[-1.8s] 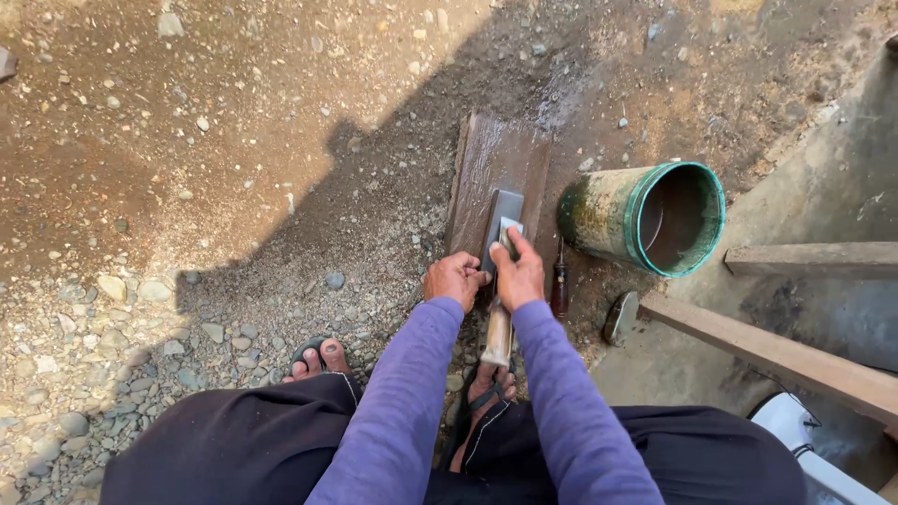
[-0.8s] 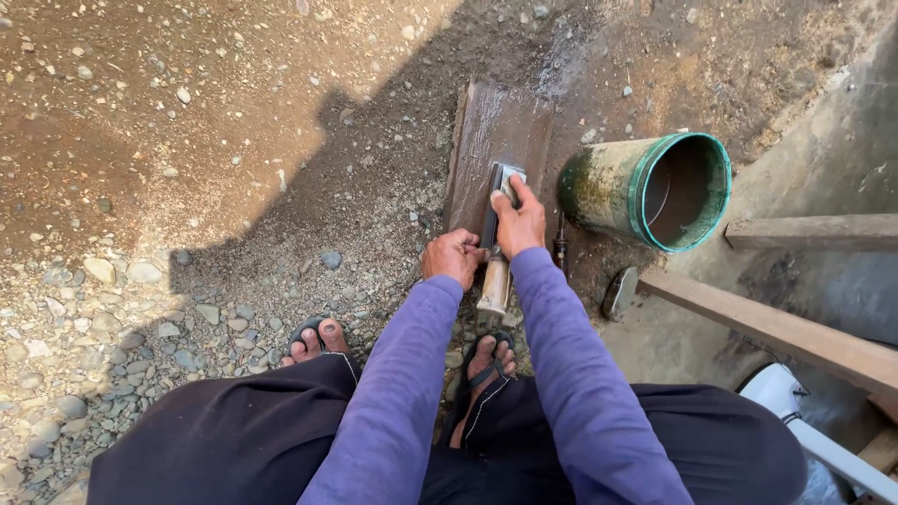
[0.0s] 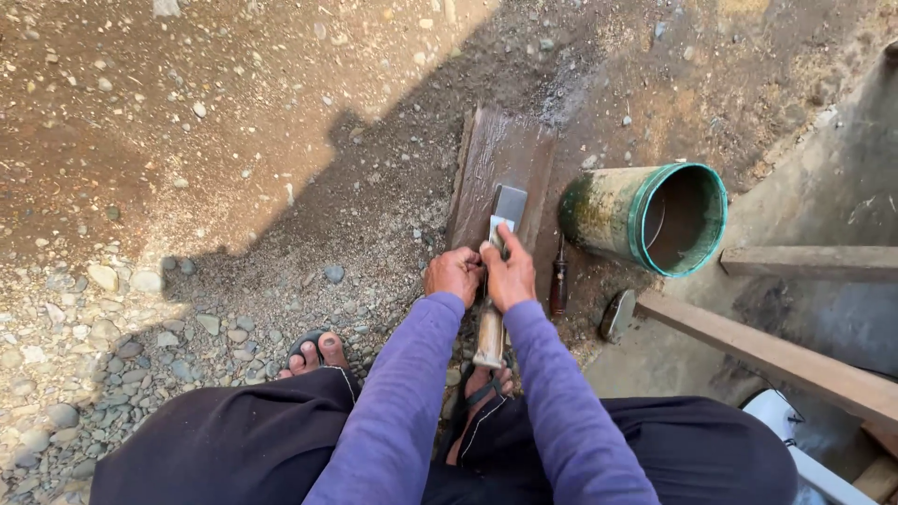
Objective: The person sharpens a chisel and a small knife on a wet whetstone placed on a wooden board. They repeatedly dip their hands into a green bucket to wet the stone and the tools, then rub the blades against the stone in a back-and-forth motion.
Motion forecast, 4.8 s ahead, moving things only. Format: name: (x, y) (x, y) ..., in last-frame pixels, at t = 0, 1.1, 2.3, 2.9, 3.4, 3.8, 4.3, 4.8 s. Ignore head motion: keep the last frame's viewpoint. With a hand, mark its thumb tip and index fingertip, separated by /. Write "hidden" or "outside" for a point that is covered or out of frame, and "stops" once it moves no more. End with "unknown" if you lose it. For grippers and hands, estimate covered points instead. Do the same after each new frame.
wide chisel with wooden handle: (495, 292) (492, 308) (503, 263) (501, 309) (511, 268) (510, 278) (499, 318) (507, 267)
right hand: (486, 246)/(504, 224) (486, 263)/(502, 238) (497, 211)/(516, 190) (490, 265)/(507, 241) (502, 228)/(518, 208) (501, 233)/(514, 212) (488, 269)/(504, 244) (499, 232)/(515, 211)

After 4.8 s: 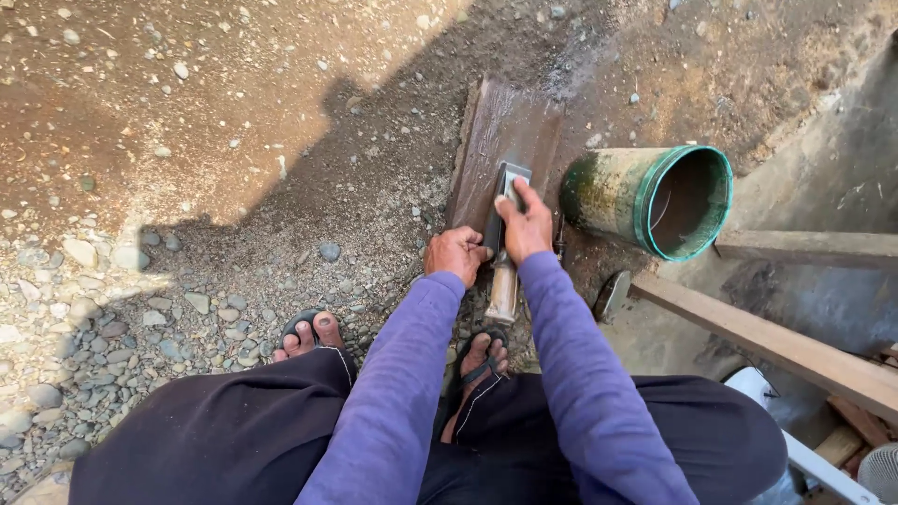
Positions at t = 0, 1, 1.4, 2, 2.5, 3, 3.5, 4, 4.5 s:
wide chisel with wooden handle: (508, 247) (705, 238) (721, 279) (750, 353) (682, 364) (578, 289) (553, 291) (567, 260) (561, 238)
gray rectangular whetstone: (500, 208) (500, 208) (500, 208) (500, 208) (500, 208) (500, 208) (500, 208) (510, 208) (521, 222)
left hand: (489, 252)/(480, 240) (488, 256)/(477, 241) (480, 261)/(472, 247) (648, 199)/(637, 197) (669, 270)/(644, 265) (580, 255)/(574, 225) (563, 248)/(570, 232) (533, 248)/(506, 206) (523, 268)/(508, 222)
right hand: (501, 211)/(518, 190) (687, 210)/(688, 213) (641, 197)/(634, 193) (765, 325)/(752, 312) (688, 340)/(673, 326) (588, 262)/(574, 248) (563, 259)/(546, 248) (565, 233)/(564, 219) (545, 217)/(559, 187)

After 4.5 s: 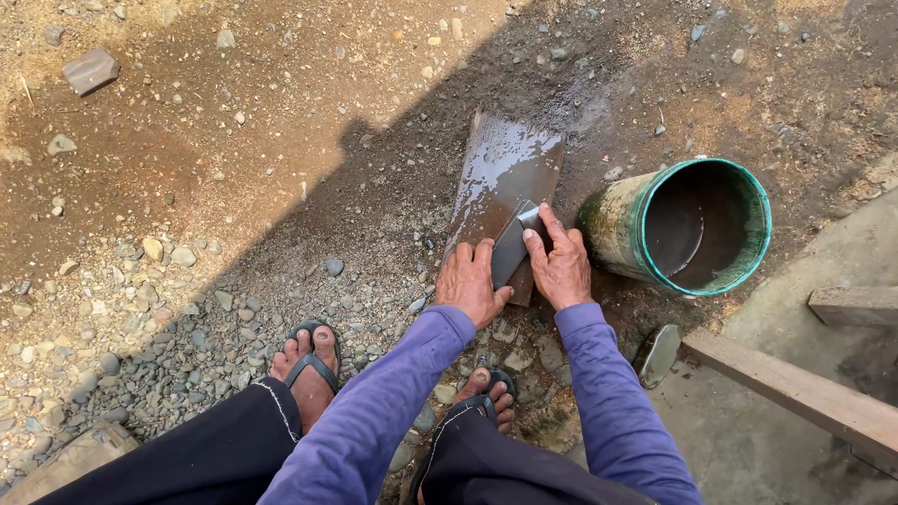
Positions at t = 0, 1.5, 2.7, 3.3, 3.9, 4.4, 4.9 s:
wide chisel with wooden handle: (549, 260) (550, 234) (523, 297) (543, 261) (548, 245) (554, 306) (560, 276)
left hand: (505, 288)/(487, 238) (486, 286)/(474, 281) stops
right hand: (529, 235)/(545, 206) (529, 219)/(547, 194) (499, 275)/(514, 244) (524, 239)/(542, 215) (524, 233)/(542, 205) (591, 243)/(558, 224) (545, 233)/(561, 203)

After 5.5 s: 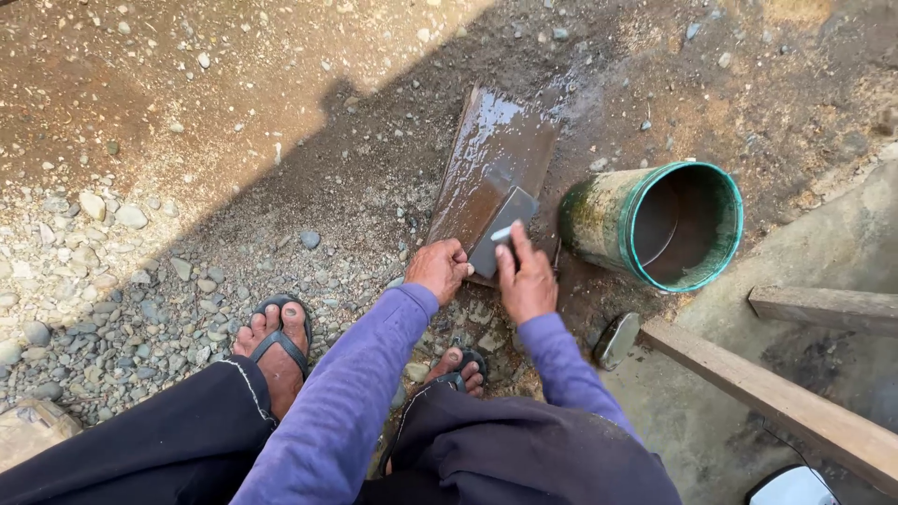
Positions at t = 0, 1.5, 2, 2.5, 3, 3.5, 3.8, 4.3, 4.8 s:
wide chisel with wooden handle: (521, 278) (621, 370) (582, 377) (568, 349) (554, 322) (558, 349) (554, 338) (553, 318) (488, 320)
gray rectangular whetstone: (504, 231) (505, 216) (478, 168) stops
greenish oval sharpening stone: (616, 341) (628, 338) (587, 321) (559, 290) (533, 261) (519, 241) (507, 247) (498, 245) (492, 248)
left hand: (470, 267)/(460, 261) (496, 250)/(499, 189) (495, 203)/(479, 146) (690, 262)/(685, 257) (671, 271)/(643, 260) (534, 292)/(549, 246) (485, 290)/(516, 267) (459, 243)/(496, 288) (459, 247)/(477, 286)
right hand: (502, 252)/(518, 223) (603, 337)/(633, 355) (559, 332)/(575, 335) (517, 278)/(556, 260) (532, 296)/(571, 281) (559, 301)/(569, 290) (567, 280)/(552, 282) (525, 263)/(536, 253) (473, 269)/(502, 256)

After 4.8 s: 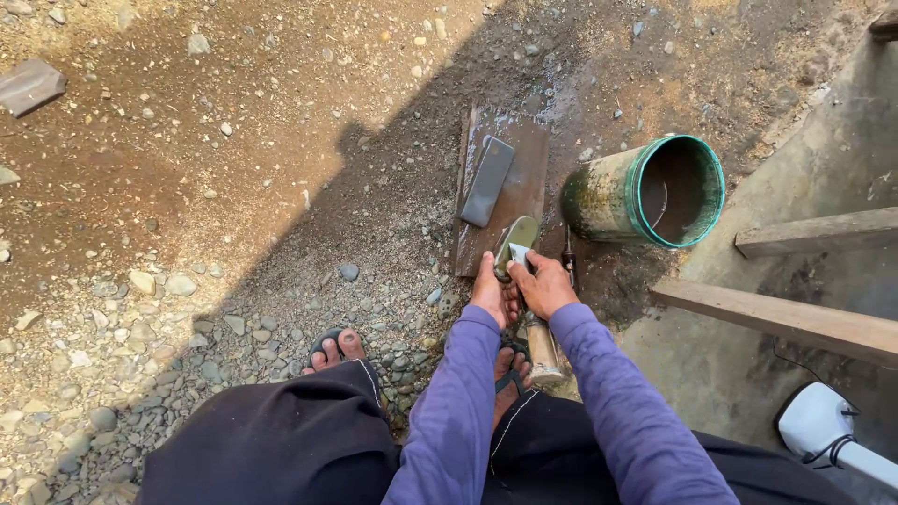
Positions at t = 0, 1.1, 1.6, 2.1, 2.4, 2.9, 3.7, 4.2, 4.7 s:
wide chisel with wooden handle: (533, 311) (524, 313) (528, 274) (533, 284) (534, 283) (525, 306) (546, 276) (548, 289) (543, 303)
left hand: (487, 254)/(511, 285) (491, 253)/(524, 259) (491, 258)/(524, 270) (493, 257)/(526, 273) (494, 257)/(526, 272) (491, 254)/(521, 263) (493, 250)/(526, 275) stops
right hand: (511, 269)/(530, 253) (507, 255)/(518, 244) (510, 234)/(524, 226) (514, 236)/(527, 228) (517, 235)/(531, 229) (510, 249)/(523, 238) (525, 235)/(533, 232) (523, 239)/(526, 237) (519, 249)/(521, 247)

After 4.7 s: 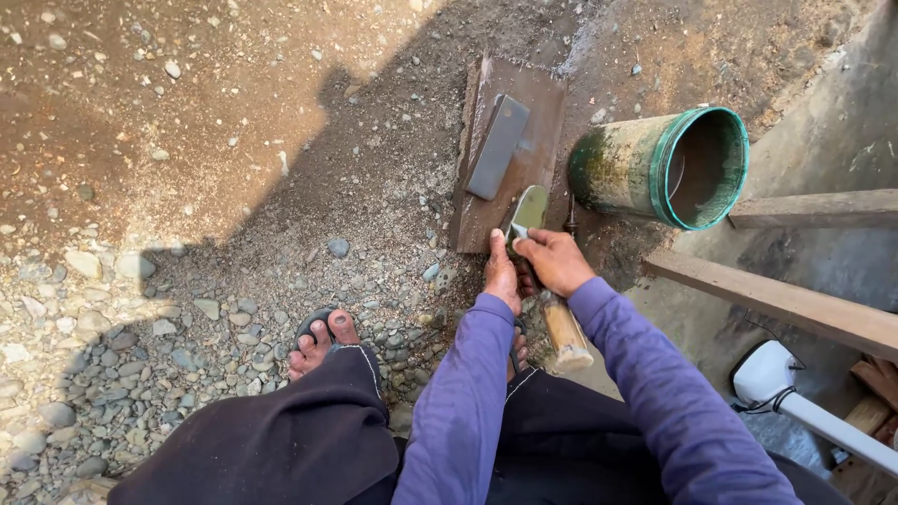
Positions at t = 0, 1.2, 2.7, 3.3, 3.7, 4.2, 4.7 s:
wide chisel with wooden handle: (547, 295) (549, 280) (657, 289) (564, 247) (561, 267) (582, 241) (588, 240)
greenish oval sharpening stone: (526, 219) (527, 219) (527, 217) (544, 224) (534, 220) stops
left hand: (494, 230)/(527, 256) (493, 231)/(526, 259) (491, 230)/(526, 260) (545, 271)/(519, 225) (525, 258)/(509, 215) stops
right hand: (524, 235)/(525, 230) (523, 223)/(526, 209) (610, 241)/(604, 223) (558, 223)/(560, 200) (536, 250)/(541, 217) (566, 212)/(573, 187) (572, 212)/(576, 189)

